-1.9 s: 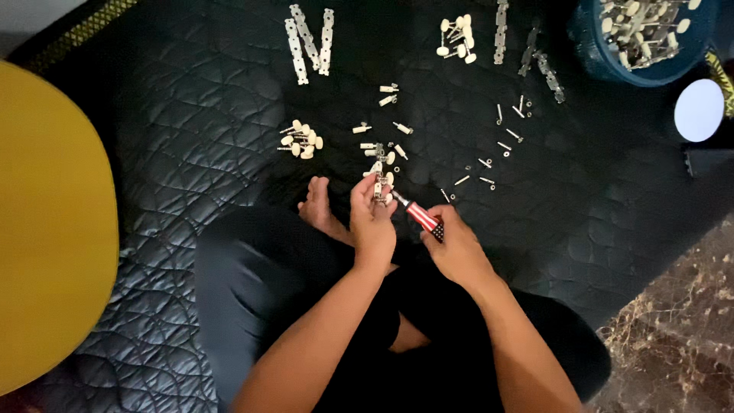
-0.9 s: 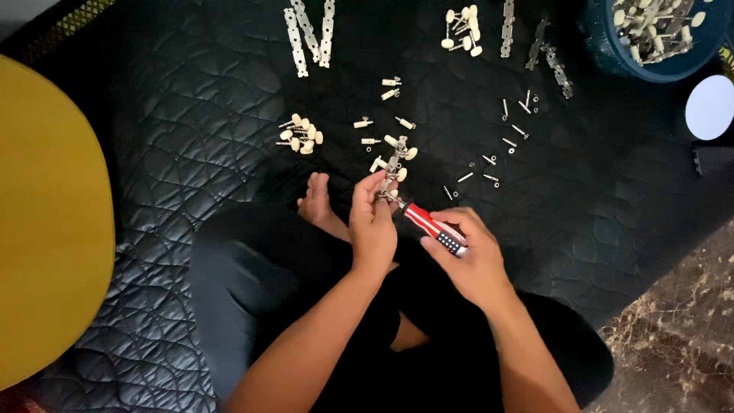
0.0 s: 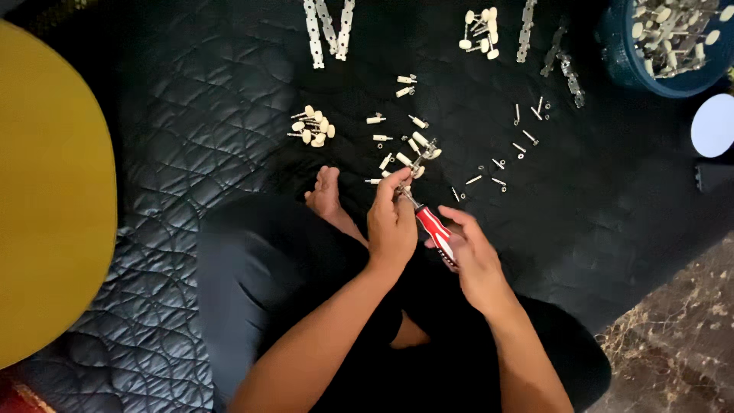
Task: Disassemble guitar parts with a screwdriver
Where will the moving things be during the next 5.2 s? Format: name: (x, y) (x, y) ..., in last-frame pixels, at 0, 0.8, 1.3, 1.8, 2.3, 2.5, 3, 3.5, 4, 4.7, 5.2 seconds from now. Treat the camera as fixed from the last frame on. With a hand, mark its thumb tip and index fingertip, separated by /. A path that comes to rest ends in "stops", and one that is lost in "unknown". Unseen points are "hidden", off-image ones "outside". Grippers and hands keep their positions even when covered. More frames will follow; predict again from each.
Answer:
American flag screwdriver: (434, 228) (436, 226) (433, 218) (439, 219) (431, 218) (430, 222) (432, 235) (463, 252) (616, 334) (675, 367) (460, 294)
metal guitar tuner strip with cream knobs: (415, 169) (408, 170) (402, 168) (401, 167) (400, 167) (400, 168) (411, 173) (409, 196) (447, 233) (445, 255) (398, 203)
left hand: (399, 198)/(407, 170) (395, 202)/(402, 174) (390, 196)/(395, 170) (393, 197)/(395, 171) (393, 197)/(394, 172) (397, 195)/(392, 171) (393, 200)/(394, 177) (384, 216)/(386, 195) (422, 266)/(421, 230) (409, 276)/(411, 255) (379, 228)/(360, 194)
right hand: (453, 236)/(439, 210) (461, 216)/(438, 210) (447, 227)/(451, 210) (434, 235)/(459, 204) (431, 237)/(442, 208) (447, 227)/(434, 211) (442, 247)/(440, 227) (472, 268)/(474, 243) (617, 359)/(623, 320) (676, 403)/(659, 352) (451, 321)/(461, 280)

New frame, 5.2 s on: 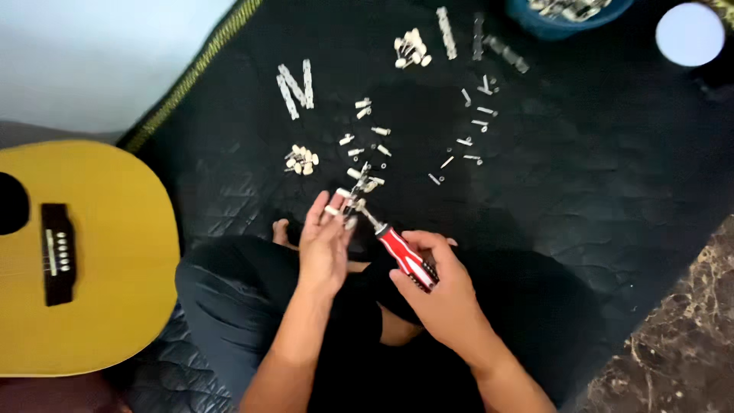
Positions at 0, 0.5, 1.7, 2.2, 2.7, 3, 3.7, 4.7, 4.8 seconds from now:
American flag screwdriver: (400, 250) (377, 236) (374, 245) (379, 239) (385, 250) (390, 229) (410, 223) stops
metal guitar tuner strip with cream knobs: (357, 194) (350, 187) (353, 195) (351, 194) (354, 193) (369, 191) (374, 204) stops
cream tuner post: (333, 211) (329, 201) (327, 202) (325, 201) (327, 201) (348, 204) (348, 220) hidden hidden
left hand: (339, 215)/(326, 194) (326, 200)/(331, 190) (326, 204)/(330, 190) (324, 203)/(328, 188) (324, 202)/(330, 189) (351, 202)/(349, 193) (354, 216)/(348, 213) (348, 209)/(350, 204) (358, 218)/(355, 212)
right hand: (394, 274)/(402, 239) (381, 246)/(379, 228) (374, 263)/(370, 243) (381, 252)/(386, 221) (399, 241)/(389, 231) (387, 245)/(390, 216) (422, 233)/(422, 221) (429, 233)/(425, 218) (428, 232)/(426, 220)

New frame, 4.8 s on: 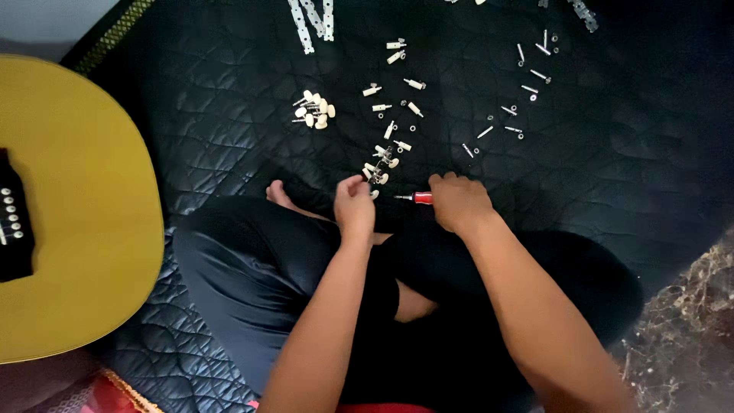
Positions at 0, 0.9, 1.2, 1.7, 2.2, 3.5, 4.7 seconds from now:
American flag screwdriver: (423, 198) (428, 217) (406, 216) (398, 220) (400, 218) stops
metal guitar tuner strip with cream knobs: (380, 170) (351, 178) (352, 174) (355, 176) (356, 173) (357, 164) (353, 162)
left hand: (365, 185)/(361, 178) (353, 206)/(350, 168) (351, 187)/(351, 164) (355, 188)/(353, 165) (356, 188)/(354, 163) (362, 181)/(356, 155) (352, 177)/(348, 153)
right hand: (443, 204)/(439, 190) (424, 242)/(435, 212) (403, 232)/(407, 203) (398, 234)/(399, 207) (393, 233)/(396, 205) (406, 229)/(394, 202) (427, 213)/(402, 193)

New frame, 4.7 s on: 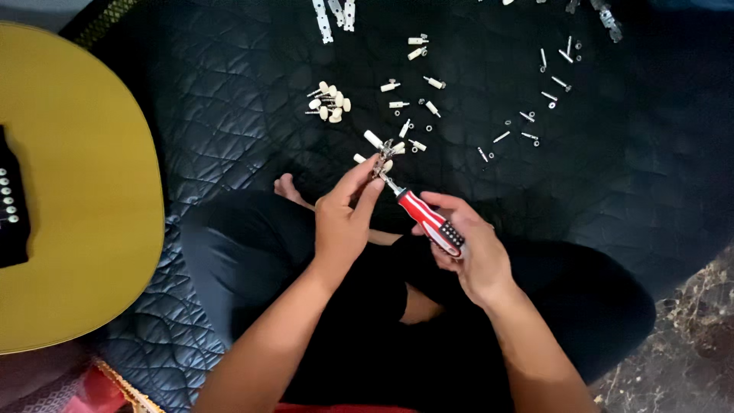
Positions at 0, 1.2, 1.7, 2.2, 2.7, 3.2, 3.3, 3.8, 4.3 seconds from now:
American flag screwdriver: (427, 218) (442, 204) (426, 211) (432, 220) (443, 219) (424, 225) (425, 224) (425, 222) (433, 221)
right hand: (454, 219)/(427, 196) (457, 214)/(471, 182) (429, 242)/(422, 220) (437, 245)/(433, 202) (460, 232)/(445, 199) (431, 244)/(423, 207) (433, 239)/(424, 204) (435, 237)/(424, 204) (438, 239)/(436, 203)

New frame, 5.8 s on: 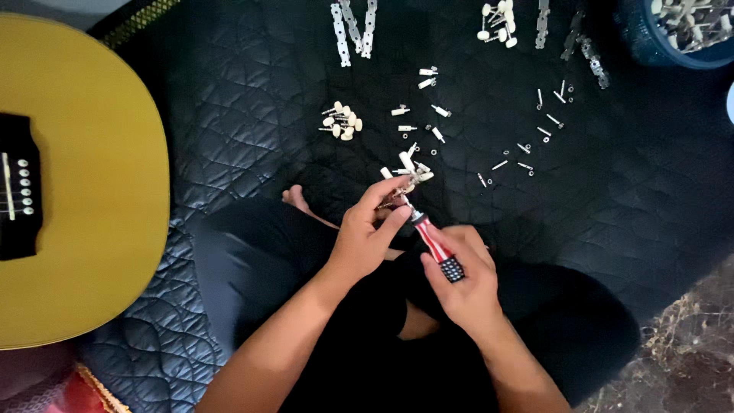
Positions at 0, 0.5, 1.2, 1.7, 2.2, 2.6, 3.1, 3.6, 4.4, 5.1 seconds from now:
American flag screwdriver: (434, 242) (435, 237) (436, 241) (441, 234) (429, 247) (429, 245) (427, 247) (426, 244) (432, 234) (443, 212)
metal guitar tuner strip with cream knobs: (405, 188) (402, 180) (408, 188) (394, 183) (388, 191) (388, 191) (389, 193) (391, 192) (394, 188) (408, 157)
left hand: (407, 209)/(404, 176) (395, 200)/(397, 172) (407, 207)/(408, 176) (375, 187)/(380, 162) (371, 181)/(379, 172) (371, 180)/(378, 171) (373, 182)/(380, 171) (373, 185)/(376, 170) (379, 186)/(379, 176) (387, 157)/(392, 154)
right hand: (421, 257)/(425, 225) (448, 256)/(435, 223) (436, 252)/(432, 231) (432, 258)/(448, 216) (423, 265)/(428, 233) (424, 260)/(429, 230) (423, 263)/(427, 234) (449, 255)/(429, 228) (447, 246)/(449, 217) (430, 238)/(448, 203)

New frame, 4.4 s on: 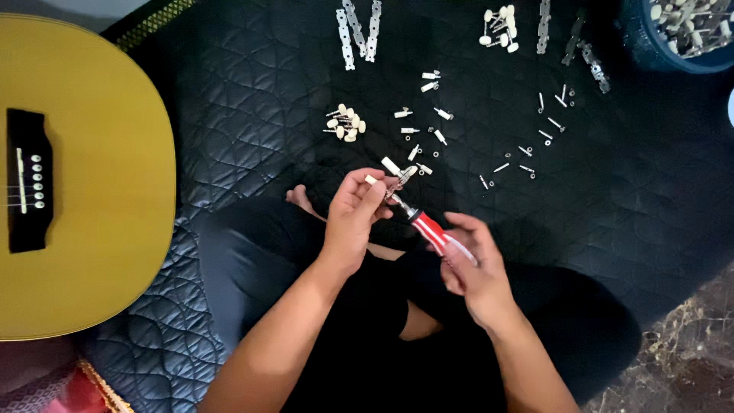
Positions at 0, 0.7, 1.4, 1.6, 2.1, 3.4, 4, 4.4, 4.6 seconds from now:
American flag screwdriver: (434, 233) (444, 211) (458, 171) (460, 176) (458, 178) (452, 191) (440, 202) stops
metal guitar tuner strip with cream knobs: (396, 187) (410, 157) (413, 128) (411, 127) (415, 134) (412, 156) (410, 159) (406, 154) (407, 152)
left hand: (381, 185)/(381, 175) (390, 156)/(394, 154) (399, 125)/(400, 123) (396, 125)/(397, 123) (400, 133)/(400, 132) (401, 153)/(397, 151) (401, 159)/(395, 157) (399, 157)/(394, 151) (399, 156)/(393, 150)
right hand: (448, 244)/(450, 216) (431, 236)/(449, 202) (487, 171)/(469, 153) (457, 200)/(475, 157) (459, 199)/(461, 164) (446, 208)/(451, 182) (439, 209)/(439, 197) (446, 207)/(445, 205) (451, 209)/(450, 208)

